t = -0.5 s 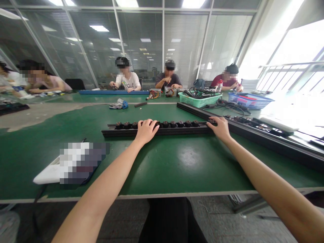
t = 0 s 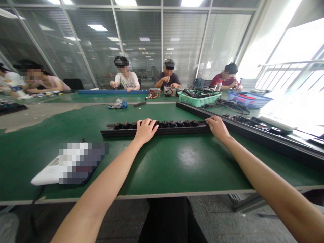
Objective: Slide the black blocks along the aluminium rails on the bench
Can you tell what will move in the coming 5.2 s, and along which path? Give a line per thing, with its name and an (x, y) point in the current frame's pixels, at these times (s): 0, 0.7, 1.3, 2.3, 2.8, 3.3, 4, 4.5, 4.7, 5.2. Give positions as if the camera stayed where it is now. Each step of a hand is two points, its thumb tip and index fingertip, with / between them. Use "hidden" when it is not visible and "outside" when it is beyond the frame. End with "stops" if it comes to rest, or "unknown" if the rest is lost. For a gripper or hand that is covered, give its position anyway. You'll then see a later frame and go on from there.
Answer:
black block: (213, 124) (214, 124) (215, 124) (217, 124) (219, 124) (219, 124) (222, 125) (225, 128) stops
right hand: (207, 122)/(203, 121) (210, 121)/(205, 122) (211, 121)/(206, 122) (213, 121)/(209, 122) (215, 121)/(210, 121) (216, 121)/(211, 121) (219, 123)/(216, 124) (222, 126)/(220, 126) (217, 121)/(215, 122) (193, 123)/(188, 121)

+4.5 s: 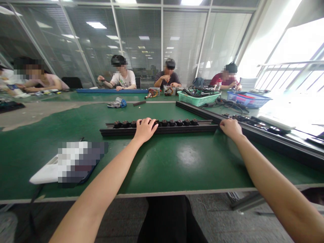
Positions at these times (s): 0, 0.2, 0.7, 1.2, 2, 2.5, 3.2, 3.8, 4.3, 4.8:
right hand: (222, 125)/(219, 126) (217, 120)/(215, 122) (192, 122)/(188, 120) (192, 122)/(188, 121) (194, 121)/(190, 121) (194, 122)/(190, 121) (195, 122)/(191, 121) stops

